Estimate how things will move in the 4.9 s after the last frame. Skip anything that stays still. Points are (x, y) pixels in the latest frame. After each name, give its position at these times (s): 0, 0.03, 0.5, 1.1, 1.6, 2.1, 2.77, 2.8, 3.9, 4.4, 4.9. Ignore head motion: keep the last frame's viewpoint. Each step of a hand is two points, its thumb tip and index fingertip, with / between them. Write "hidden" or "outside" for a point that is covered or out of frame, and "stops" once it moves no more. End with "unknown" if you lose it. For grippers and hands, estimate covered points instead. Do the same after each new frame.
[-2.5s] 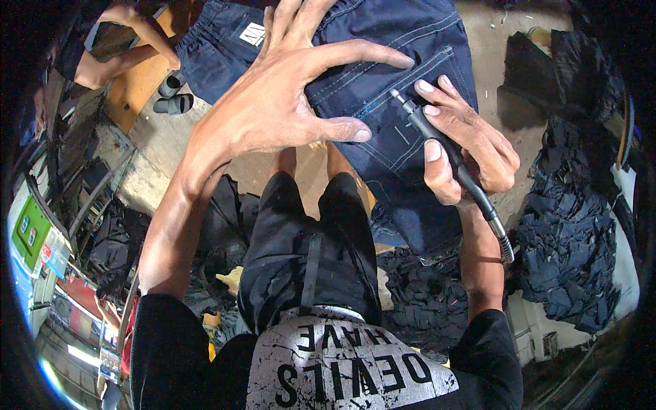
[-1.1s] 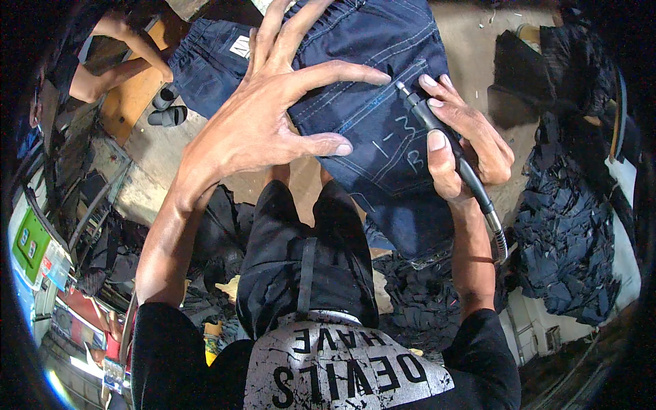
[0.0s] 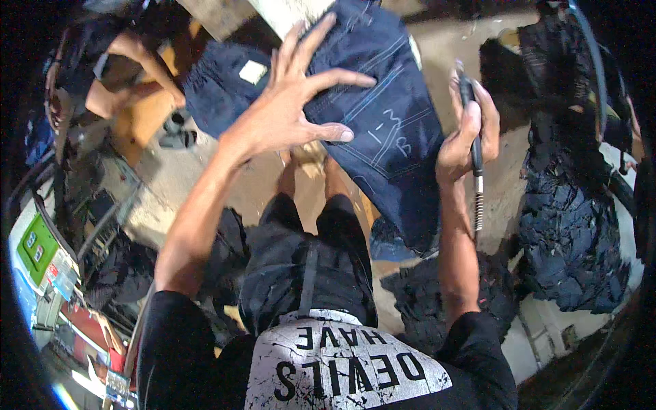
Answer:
black rotary grinder handpiece: (473, 128) (482, 138) (447, 224) (424, 302) (287, 235) (351, 299) (405, 299) (405, 300) (362, 214) (453, 197) (452, 203)
dark denim shorts: (379, 123) (381, 120) (351, 88) (401, 237) (246, 93) (245, 82) stops
dark denim shorts: (393, 244) (393, 244) (393, 244) (393, 244) (393, 244) (393, 244) (421, 240) (422, 242) (425, 193) (410, 166) (410, 166)
left hand: (359, 132)/(373, 75) (356, 133)/(372, 75) (360, 50)/(349, 41) (384, 250)/(387, 238) (179, 127)/(170, 102) (256, 204)/(265, 188) (417, 218)/(429, 224) (418, 221)/(429, 226) (366, 44)/(407, 51) (404, 156)/(418, 108) (362, 139)/(395, 107)
right hand: (472, 114)/(465, 92) (486, 127)/(474, 103) (457, 201)/(465, 200) (426, 286)/(432, 285) (277, 222)/(288, 213) (363, 288)/(362, 285) (409, 290)/(408, 288) (410, 290)/(409, 288) (350, 202)/(392, 190) (440, 172)/(461, 167) (442, 175)/(460, 171)

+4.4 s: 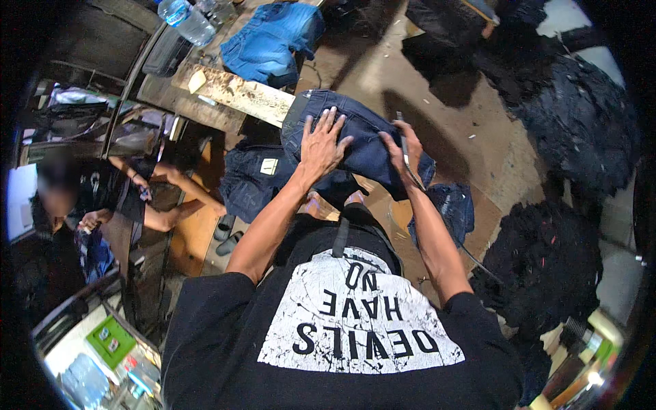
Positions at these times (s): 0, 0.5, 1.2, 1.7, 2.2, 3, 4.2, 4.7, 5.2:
black rotary grinder handpiece: (404, 143) (410, 149) (412, 158) (422, 159) (412, 155) (408, 155) (354, 153) stops
dark denim shorts: (359, 141) (352, 141) (339, 143) (351, 145) (356, 146) (352, 145) (352, 128) stops
small pale wooden block: (197, 80) (197, 80) (197, 80) (201, 81) (339, 115) (331, 127) stops
left hand: (357, 141)/(347, 114) (330, 147)/(331, 120) (210, 95)/(191, 92) (218, 78)/(204, 78) (339, 115)/(339, 102) (332, 122)/(326, 118) (331, 139)/(336, 123) stops
right hand: (383, 135)/(394, 125) (387, 137)/(398, 128) (396, 130)/(409, 129) (405, 137)/(420, 136) (396, 134)/(410, 131) (391, 141)/(397, 137) (349, 150)/(345, 138) stops

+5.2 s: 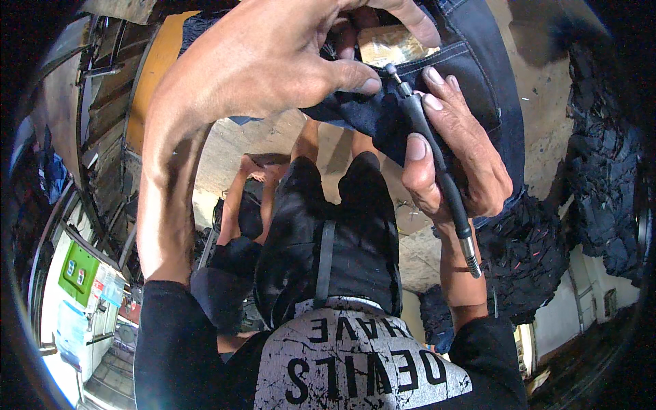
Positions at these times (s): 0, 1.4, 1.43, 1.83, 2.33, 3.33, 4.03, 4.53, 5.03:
black rotary grinder handpiece: (435, 159) (480, 167) (480, 169) (473, 149) (476, 153) (497, 138) (494, 133) (495, 136) (491, 158)
dark denim shorts: (456, 72) (439, 124) (440, 126) (436, 111) (436, 111) (447, 105) (446, 98) stops
small pale wooden block: (393, 46) (414, 69) (415, 70) (413, 53) (411, 53) (416, 47) (414, 46) (415, 48) (427, 45)
left hand: (382, 87)/(425, 42) (423, 95)/(448, 41) (423, 98)/(450, 44) (424, 99)/(455, 46) (416, 93)/(448, 46) (428, 83)/(443, 32) (422, 86)/(443, 30) (420, 88)/(446, 34) (425, 80)/(449, 30)
right hand: (422, 132)/(431, 92) (467, 135)/(473, 103) (468, 138)/(474, 104) (458, 118)/(463, 90) (461, 120)/(466, 92) (485, 116)/(492, 82) (477, 109)/(484, 76) (479, 110)/(486, 77) (476, 132)/(484, 98)

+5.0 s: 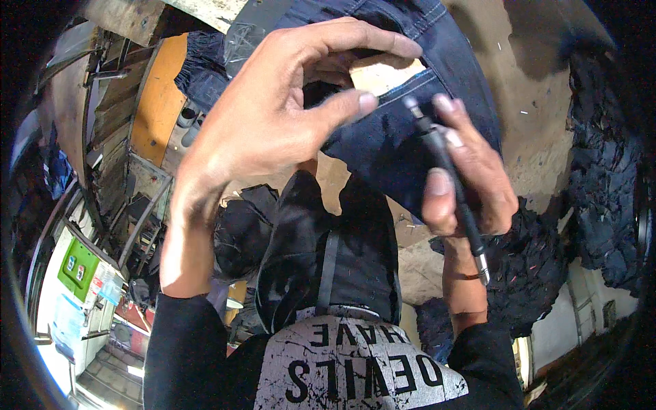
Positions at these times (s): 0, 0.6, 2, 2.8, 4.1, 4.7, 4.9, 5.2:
black rotary grinder handpiece: (451, 179) (437, 174) (375, 193) (490, 235) (496, 207) (477, 228) (469, 230) (459, 229)
dark denim shorts: (400, 125) (386, 129) (384, 105) (397, 81) (382, 117) (399, 100) (400, 104) (402, 109)
small pale wooden block: (384, 75) (376, 78) (333, 78) (152, 29) hidden hidden hidden hidden
left hand: (384, 108)/(411, 56) (376, 123)/(429, 57) (326, 67)/(368, 48) (138, 48)/(130, 36) (405, 57)/outside (486, 80)/(480, 51) (483, 71)/(472, 39) (485, 75)/(477, 38)
right hand: (437, 154)/(444, 121) (423, 143)/(431, 113) (362, 157)/(378, 125) (528, 212)/(525, 181) (492, 172)/(497, 150) (463, 204)/(468, 190) (452, 205)/(455, 191) (441, 208)/(441, 198)

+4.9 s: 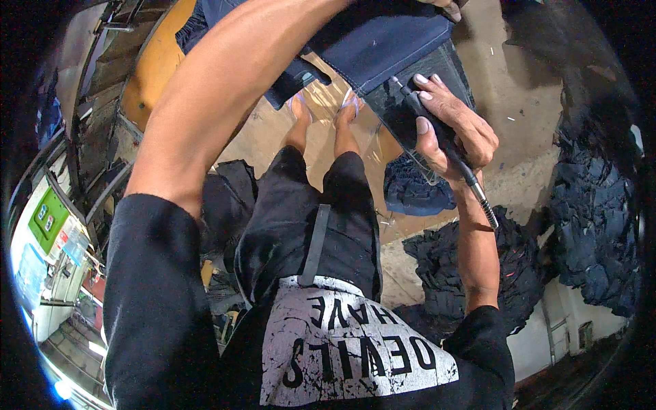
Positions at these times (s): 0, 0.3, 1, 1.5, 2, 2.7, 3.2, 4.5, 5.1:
black rotary grinder handpiece: (443, 141) (431, 141) (440, 134) (448, 128) (441, 138) (486, 88) (473, 141) (426, 155) (438, 148)
dark denim shorts: (374, 41) (376, 45) (376, 43) (373, 40) (367, 38) outside (338, 28) (352, 50) (344, 36)
left hand: (453, 14)/outside (454, 16)/outside (455, 15)/outside (453, 14)/outside (451, 15)/(452, 1) (369, 90)/(353, 61) (346, 97)/(334, 104) (341, 98)/(338, 93) (339, 100)/(336, 95)
right hand: (421, 113)/(422, 92) (410, 119)/(407, 100) (419, 108)/(422, 88) (435, 100)/(437, 80) (422, 109)/(424, 90) (440, 51)/(461, 42) (457, 98)/(463, 83) (417, 127)/(419, 107) (431, 122)/(435, 102)

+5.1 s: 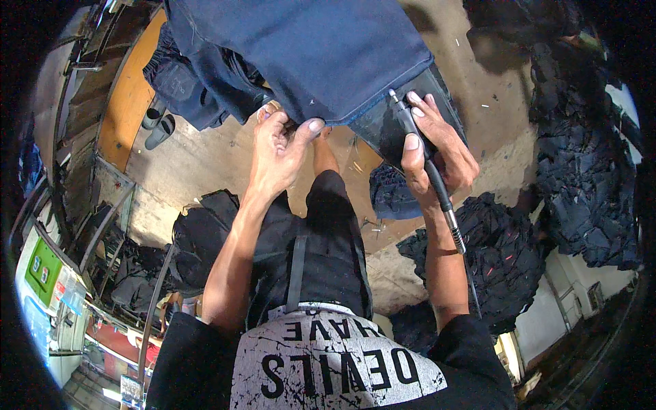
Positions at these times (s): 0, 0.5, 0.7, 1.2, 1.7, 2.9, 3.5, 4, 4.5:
black rotary grinder handpiece: (425, 159) (433, 152) (435, 149) (420, 162) (404, 183) (481, 155) (450, 127) (381, 71) outside
dark denim shorts: (313, 53) (315, 52) (315, 55) (314, 56) (310, 49) (340, 43) (329, 23) outside (305, 11)
left hand: (317, 121)/(313, 117) (317, 119)/(313, 117) (318, 119)/(315, 116) (318, 119)/(314, 109) (314, 121)/(309, 106) (231, 2)/outside outside unknown
right hand: (414, 133)/(416, 112) (423, 123)/(427, 104) (428, 120)/(430, 101) (410, 137)/(407, 113) (390, 162)/(382, 139) (467, 132)/(477, 127) (426, 78)/(452, 57) (329, 48)/(384, 27) outside

